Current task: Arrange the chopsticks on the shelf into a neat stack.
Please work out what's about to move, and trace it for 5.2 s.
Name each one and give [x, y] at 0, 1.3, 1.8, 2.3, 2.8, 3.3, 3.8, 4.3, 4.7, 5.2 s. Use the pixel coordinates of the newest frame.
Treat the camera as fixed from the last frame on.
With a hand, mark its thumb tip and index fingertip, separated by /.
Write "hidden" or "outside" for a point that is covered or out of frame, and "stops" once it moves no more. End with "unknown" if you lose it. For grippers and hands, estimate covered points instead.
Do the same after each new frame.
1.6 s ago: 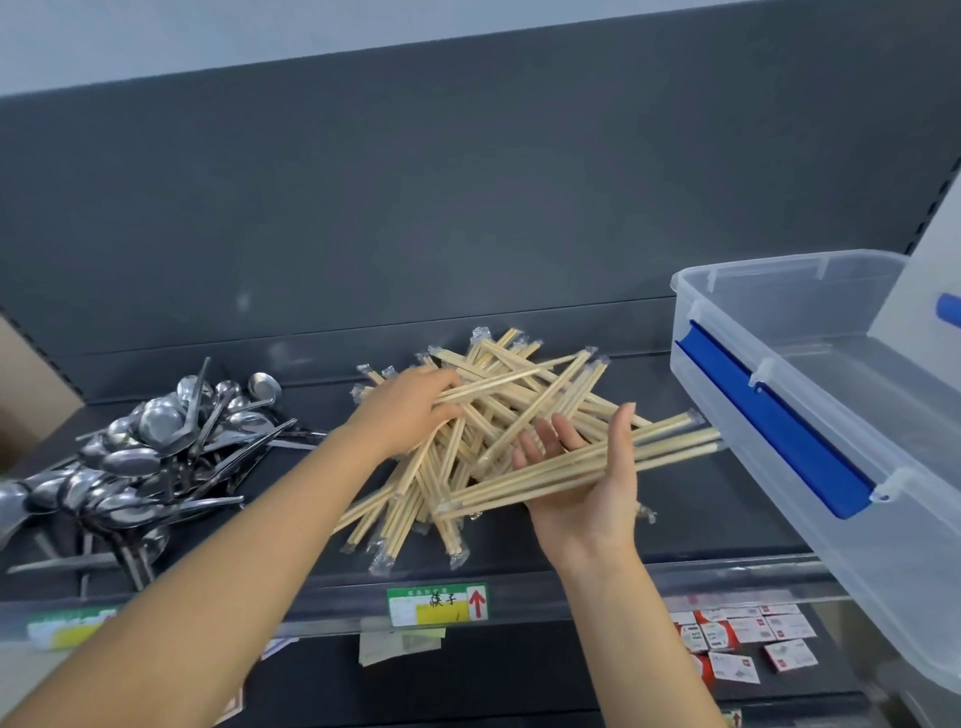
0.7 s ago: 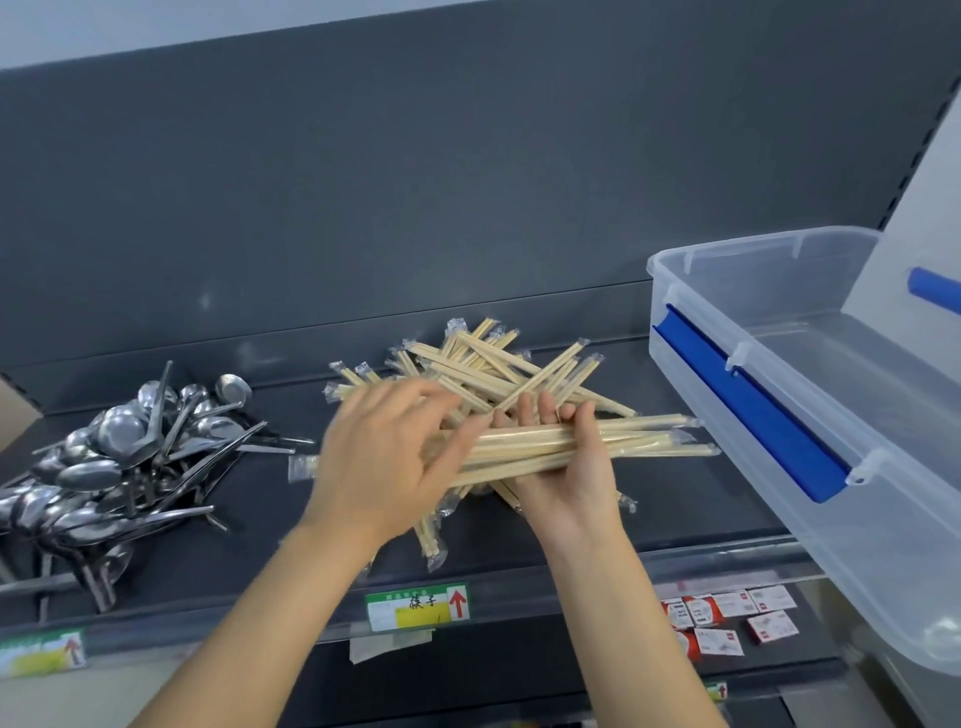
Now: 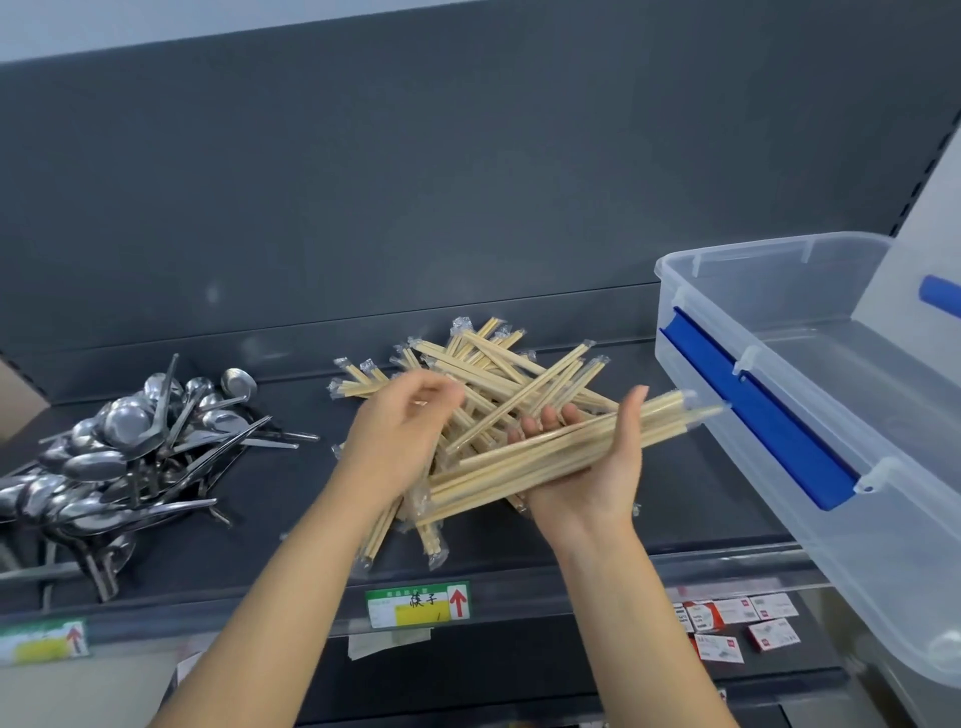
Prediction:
bundle of wrapped wooden chopsticks: [559, 455] [519, 473] [481, 473] [432, 456] [353, 432] [362, 417] [413, 434] [421, 458] [468, 463] [503, 506]
left hand: [461, 384]/[466, 390] [422, 420]/[448, 443] [418, 420]/[410, 401] [307, 376]/[296, 396] [323, 392]/[343, 399] [300, 407]/[325, 375] [258, 408]/[313, 402] [281, 371]/[313, 393] [395, 439]/[402, 440] [472, 417]/[455, 409]
right hand: [640, 380]/[573, 416] [546, 403]/[542, 436] [529, 396]/[488, 424] [461, 389]/[444, 413] [329, 395]/[328, 394] [354, 370]/[338, 374] [474, 371]/[455, 402] [459, 394]/[450, 419] [499, 400]/[486, 420] [536, 429]/[514, 457]

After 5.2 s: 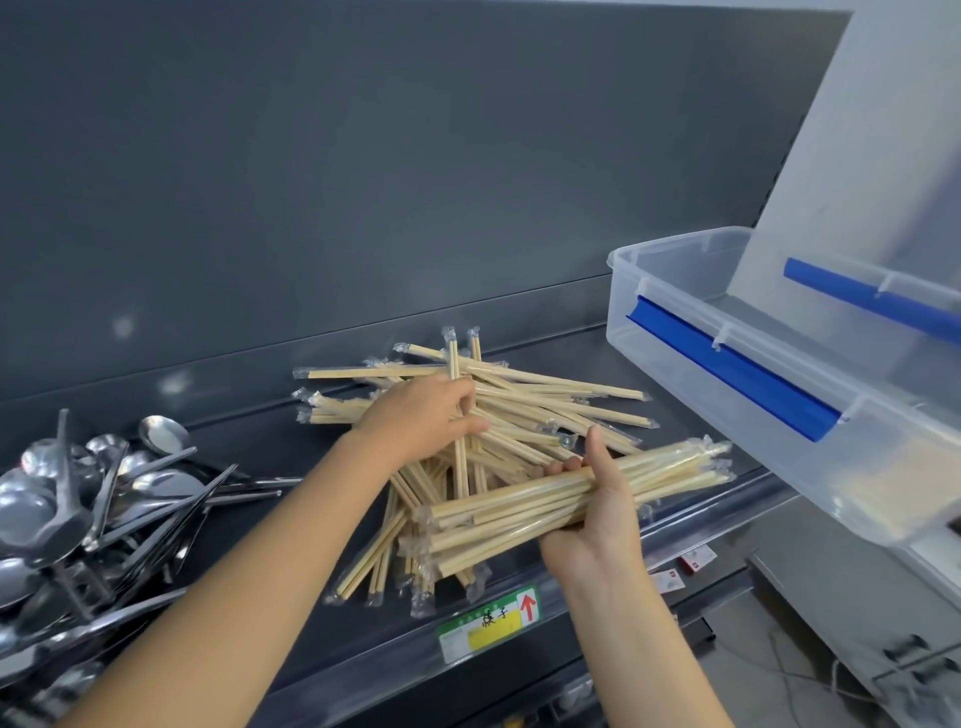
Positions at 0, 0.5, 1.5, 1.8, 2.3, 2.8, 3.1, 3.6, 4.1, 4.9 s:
bundle of wrapped wooden chopsticks: [574, 500] [565, 498] [573, 470] [567, 474] [521, 491] [519, 450] [515, 450] [510, 440] [515, 428] [596, 472]
left hand: [492, 421]/[466, 417] [438, 464]/[421, 463] [369, 406]/[387, 420] [319, 339]/[325, 343] [288, 346]/[294, 355] [342, 414]/[339, 426] [334, 364]/[354, 374] [474, 426]/[487, 402] [396, 371]/[440, 402] [557, 434]/[565, 396]
right hand: [587, 421]/[574, 451] [575, 422]/[562, 440] [571, 404]/[555, 415] [596, 395]/[563, 420] [515, 416]/[510, 438] [521, 383]/[494, 386] [514, 389]/[506, 390] [566, 372]/[515, 400] [502, 380]/[513, 396] [589, 428]/[595, 428]

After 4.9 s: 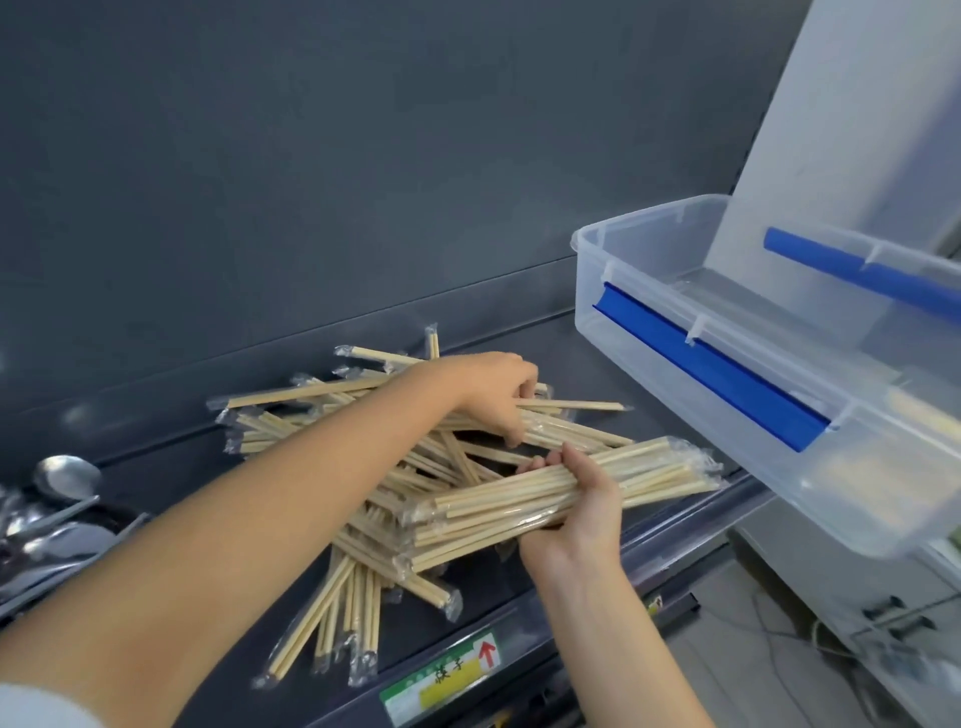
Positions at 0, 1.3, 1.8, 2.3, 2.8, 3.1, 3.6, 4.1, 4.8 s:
bundle of wrapped wooden chopsticks: [559, 495] [473, 467] [526, 456] [554, 484] [547, 480] [549, 479] [525, 462] [483, 465] [533, 443]
left hand: [519, 446]/[528, 400] [534, 248]/[507, 302] [500, 486]/[504, 420] [495, 412]/[508, 387] [529, 275]/[500, 267] [448, 104]/[402, 133] outside/[305, 46] [499, 251]/[482, 287] [470, 431]/[443, 398]
right hand: [550, 444]/[556, 445] [444, 420]/[451, 395] [505, 399]/[504, 409] [547, 429]/[552, 434] [544, 425]/[550, 435] [543, 423]/[550, 428] [523, 396]/[507, 403] [490, 385]/[456, 390] [543, 387]/[550, 395]

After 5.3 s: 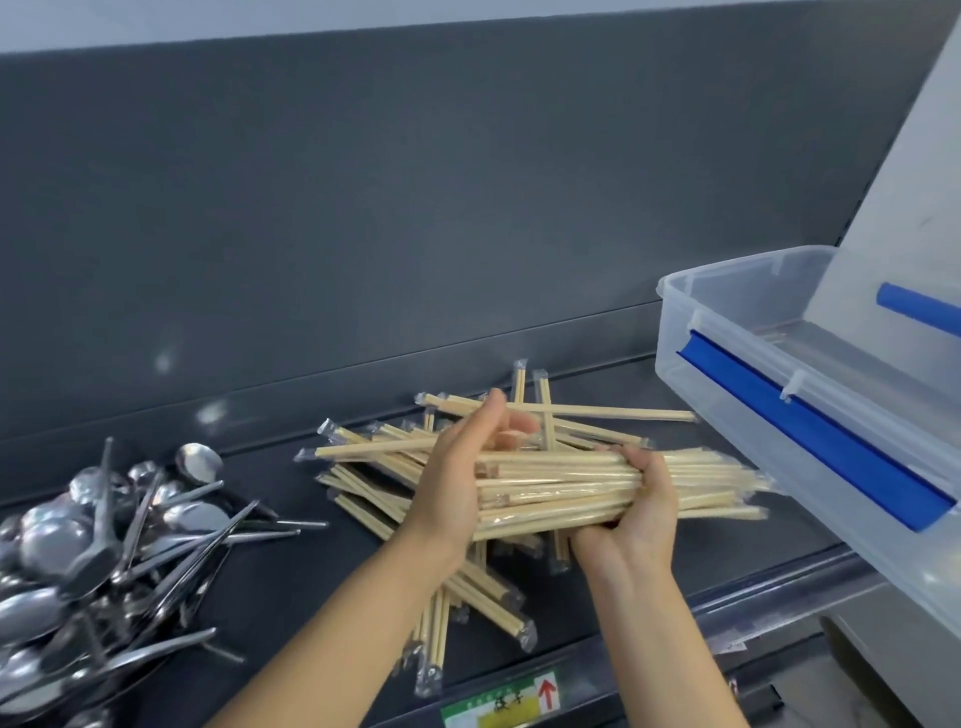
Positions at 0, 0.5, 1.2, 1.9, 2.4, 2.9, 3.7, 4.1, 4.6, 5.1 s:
bundle of wrapped wooden chopsticks: [604, 488] [617, 506] [616, 504] [517, 493] [519, 506] [539, 504] [518, 509] [513, 490] [560, 472] [555, 473]
left hand: [516, 393]/[548, 435] [538, 424]/[538, 408] [447, 277]/[458, 276] [473, 241]/[488, 258] [442, 294]/[462, 315] [539, 506]/[495, 493] [503, 487]/[486, 495] [493, 450]/[487, 467] [378, 443]/[433, 457] [517, 482]/[518, 454]
right hand: [609, 437]/[616, 445] [606, 457]/[614, 459] [608, 455]/[617, 458] [516, 411]/[498, 432] [509, 449]/[502, 460] [540, 457]/[533, 468] [545, 441]/[507, 450] [500, 422]/[472, 420] [550, 416]/[559, 421] [521, 431]/[529, 425]

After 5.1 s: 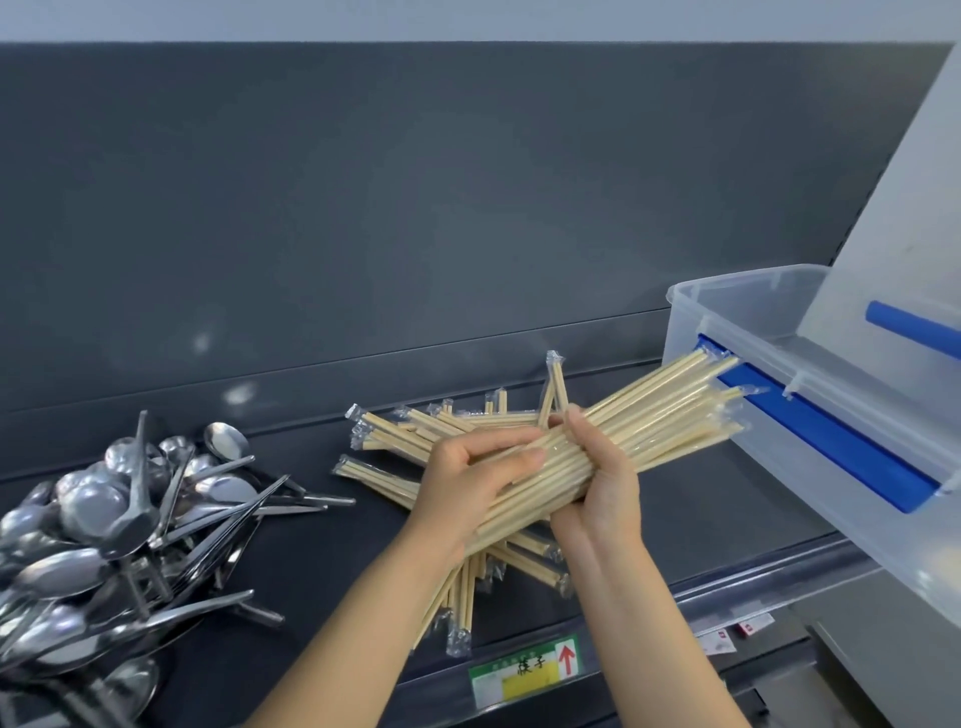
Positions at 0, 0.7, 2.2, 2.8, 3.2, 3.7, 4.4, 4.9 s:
bundle of wrapped wooden chopsticks: [583, 450] [614, 489] [612, 461] [599, 465] [625, 445] [642, 407] [633, 448] [628, 510]
left hand: [548, 457]/[549, 432] [553, 493]/[552, 461] [634, 459]/[598, 424] [486, 413]/[513, 435] [549, 443]/[544, 442] [531, 417]/[556, 415] [488, 506]/[510, 423] [484, 515]/[438, 447]
right hand: [553, 410]/[556, 408] [608, 440]/[620, 448] [622, 410]/[585, 403] [612, 409]/[583, 413] [616, 389]/[604, 398] [615, 368]/[620, 364] [642, 405]/[638, 395] [627, 459]/[613, 452]

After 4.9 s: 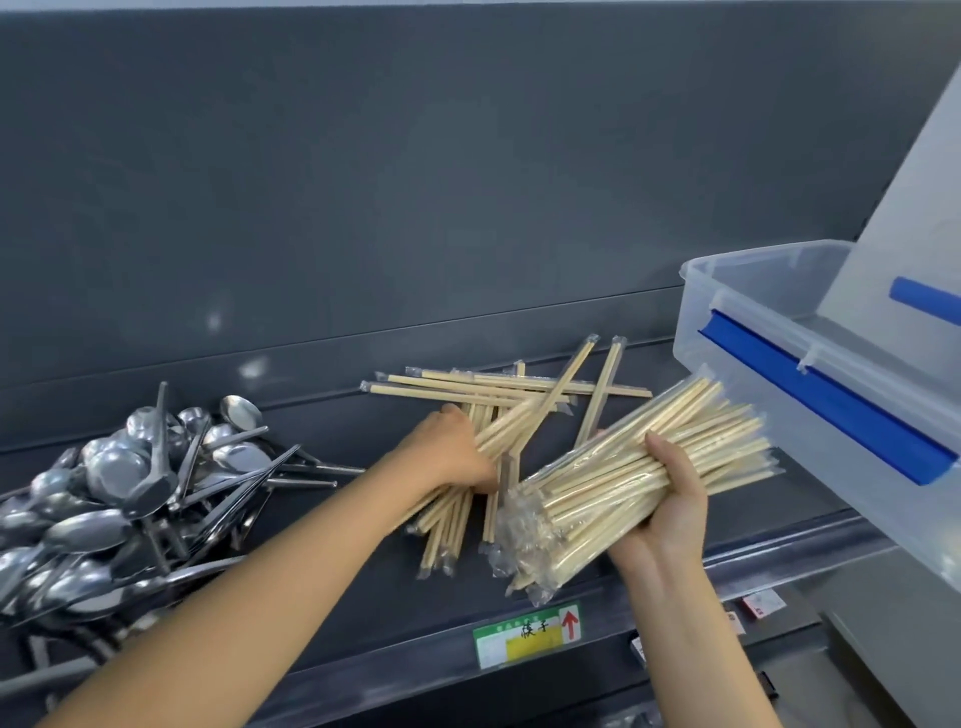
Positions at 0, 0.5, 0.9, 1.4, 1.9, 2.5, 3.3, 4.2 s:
bundle of wrapped wooden chopsticks: [634, 480] [615, 493] [577, 487] [568, 484] [581, 480] [618, 476] [595, 473] [531, 378]
left hand: [491, 486]/[447, 420] [486, 441]/[482, 443] [474, 432]/[489, 411] [633, 403]/[570, 383] [614, 368]/[582, 409] [496, 432]/[486, 434] [620, 457]/[583, 440] [548, 441]/[531, 356]
right hand: [634, 430]/[620, 423] [613, 441]/[610, 441] [577, 435]/[567, 433] [567, 433]/[538, 410] [603, 426]/[574, 424] [635, 423]/[611, 415] [608, 415]/[567, 412] [471, 410]/[517, 324]

